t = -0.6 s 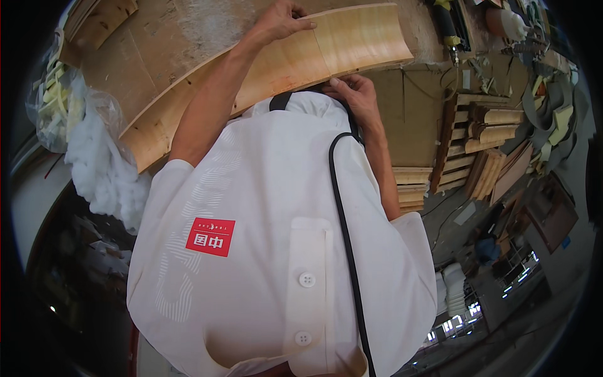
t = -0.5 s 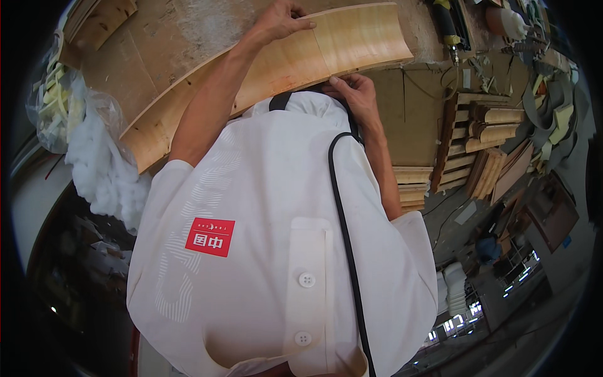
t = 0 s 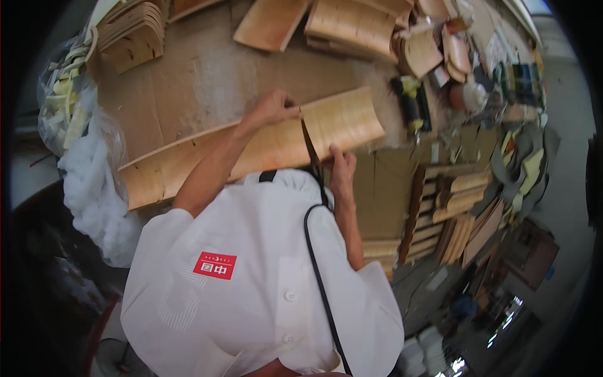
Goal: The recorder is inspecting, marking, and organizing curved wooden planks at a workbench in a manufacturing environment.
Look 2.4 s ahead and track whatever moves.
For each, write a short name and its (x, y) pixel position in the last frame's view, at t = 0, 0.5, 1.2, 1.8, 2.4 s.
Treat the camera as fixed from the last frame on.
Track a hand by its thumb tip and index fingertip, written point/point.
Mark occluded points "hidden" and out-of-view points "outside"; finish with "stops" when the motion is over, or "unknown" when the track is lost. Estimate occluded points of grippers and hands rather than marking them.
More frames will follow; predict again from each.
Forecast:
short curved wooden piece: (343, 121) (380, 17) stops
left hand: (301, 114)/(296, 110) (297, 98)/(293, 90) (141, 51)/(129, 34) (147, 50)/(132, 29) (155, 31)/(132, 19)
right hand: (334, 146)/(329, 150) (347, 55)/(342, 59) (364, 116)/(360, 116) (360, 118)/(356, 118) (365, 130)/(360, 129)

